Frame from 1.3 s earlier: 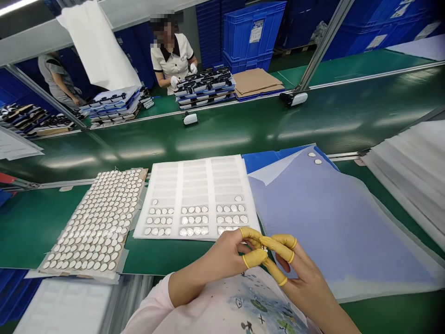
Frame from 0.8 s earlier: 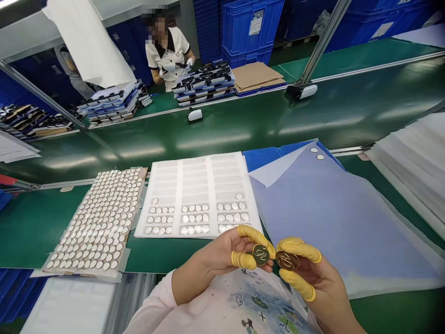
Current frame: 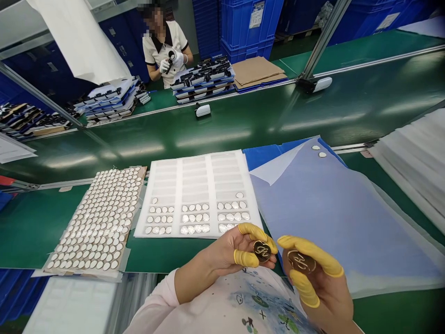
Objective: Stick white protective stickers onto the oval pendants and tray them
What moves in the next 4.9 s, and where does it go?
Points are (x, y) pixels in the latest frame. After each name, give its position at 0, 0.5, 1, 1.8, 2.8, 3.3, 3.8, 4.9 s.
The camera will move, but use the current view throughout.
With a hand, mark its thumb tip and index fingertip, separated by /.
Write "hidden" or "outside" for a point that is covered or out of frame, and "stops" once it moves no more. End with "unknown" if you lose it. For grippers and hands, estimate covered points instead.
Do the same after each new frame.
gold oval pendant with white back: (262, 250) (257, 242) (236, 205) (230, 195) stops
gold oval pendant with white back: (301, 262) (278, 281) (299, 256) (288, 248) (269, 241) hidden hidden hidden
left hand: (259, 266)/(260, 241) (259, 266)/(252, 236) (243, 209)/(239, 202) (267, 222)/(266, 234) (266, 236)/(259, 238) (218, 197)/(221, 198) (236, 185)/(239, 188) unknown
right hand: (292, 268)/(289, 249) (272, 282)/(272, 291) (284, 259)/(285, 243) (282, 252)/(281, 240) (279, 232)/(270, 235) (298, 219)/(288, 219) (323, 152)/(326, 149) (322, 151)/(324, 149)

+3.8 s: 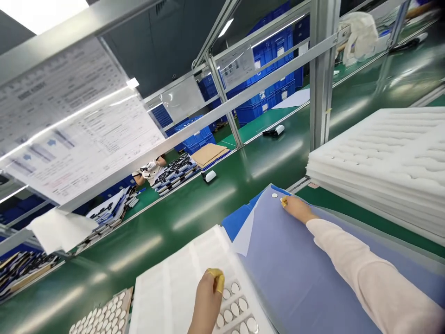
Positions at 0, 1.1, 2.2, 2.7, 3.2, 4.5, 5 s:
gold oval pendant with white back: (275, 196) hidden outside outside outside outside outside
gold oval pendant with white back: (283, 200) hidden outside outside outside outside outside
right hand: (278, 201)/(280, 198) (277, 201)/(279, 198) outside outside outside outside outside

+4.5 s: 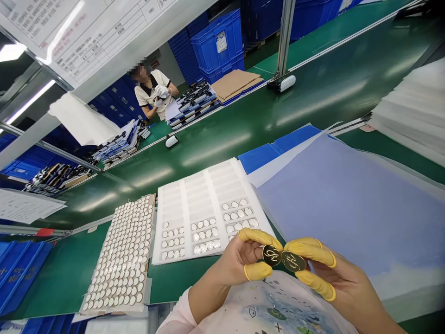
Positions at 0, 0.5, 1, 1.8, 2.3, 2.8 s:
gold oval pendant with white back: (272, 255) (273, 260) (251, 239) hidden hidden hidden
gold oval pendant with white back: (293, 262) (294, 262) (273, 239) (210, 207) stops
empty translucent purple sheet: (351, 210) (351, 210) (351, 210) (351, 210) (351, 210) (353, 229)
left hand: (275, 277)/(265, 245) (276, 284)/(265, 250) (252, 251)/(247, 233) (203, 216)/(200, 212) (206, 218)/(209, 212) (308, 282)/(306, 269)
right hand: (294, 269)/(287, 255) (297, 269)/(291, 251) (275, 243)/(269, 233) (209, 215)/(210, 210) (267, 220)/(264, 212) unknown

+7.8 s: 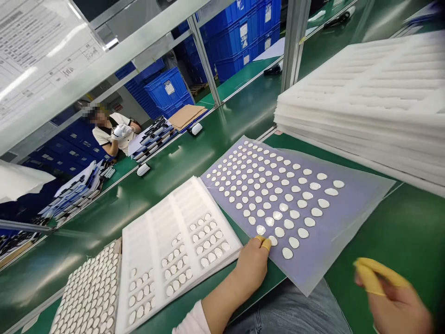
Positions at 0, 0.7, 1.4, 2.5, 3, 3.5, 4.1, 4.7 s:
gold oval pendant with white back: hidden (259, 256) (206, 315) hidden (203, 325) (187, 328) (187, 328) (174, 244)
gold oval pendant with white back: (287, 252) (278, 249) (229, 307) hidden (225, 320) (236, 317) (236, 318) (212, 267)
left hand: (261, 251)/(272, 246) (259, 260)/(265, 259) (227, 333)/(227, 316) (218, 325)/(218, 308) (219, 315)/(225, 308) outside/(213, 307) outside/(213, 308) (180, 243)/(178, 236)

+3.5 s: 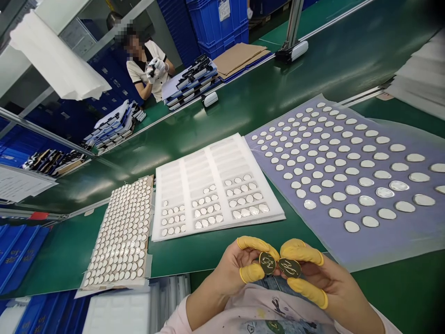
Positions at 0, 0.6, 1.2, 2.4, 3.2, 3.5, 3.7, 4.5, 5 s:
gold oval pendant with white back: (267, 262) (266, 264) (216, 192) hidden (207, 205) stops
gold oval pendant with white back: (290, 267) (287, 268) (252, 221) (266, 236) (260, 251) (259, 254) (262, 257) (260, 251) (238, 235)
left hand: (266, 275)/(264, 252) (267, 280)/(263, 253) (217, 193)/(215, 186) (207, 211)/(212, 207) (254, 249)/(251, 258) (253, 249)/(248, 258) (256, 250)/(250, 259) (253, 243)/(256, 260) (230, 225)/(233, 238)
right hand: (288, 275)/(283, 255) (286, 278)/(279, 256) (254, 227)/(247, 217) (268, 241)/(264, 228) (256, 256)/(259, 251) (262, 248)/(267, 262) (265, 247)/(272, 266) (263, 248)/(270, 263) (264, 243)/(263, 251)

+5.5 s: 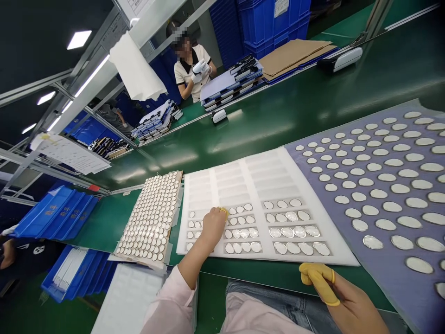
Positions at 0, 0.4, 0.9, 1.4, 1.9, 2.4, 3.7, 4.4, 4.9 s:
gold oval pendant with white back: (249, 235) (238, 223) (227, 212) stops
gold oval pendant with white back: (373, 242) (373, 242) (380, 241) (388, 239) (373, 294) (339, 297) (321, 298) (301, 296) (297, 291)
gold oval pendant with white back: (419, 265) (419, 265) outside outside (417, 311) (360, 307) (335, 305) (355, 323) (338, 309)
left hand: (222, 215)/(224, 220) (225, 212)/(229, 215) (366, 249)/(370, 251) (371, 252)/(376, 253) (368, 307)/(366, 307) (343, 320)/(333, 307) (324, 292)/(320, 294) (293, 309)/(298, 284) (290, 303)/(295, 279)
right hand: (308, 275)/(303, 279) (362, 284)/(357, 279) outside outside (390, 317)/(379, 312) (341, 311)/(349, 321) (321, 302)/(308, 282) outside/(331, 302) (331, 319)/(320, 288)

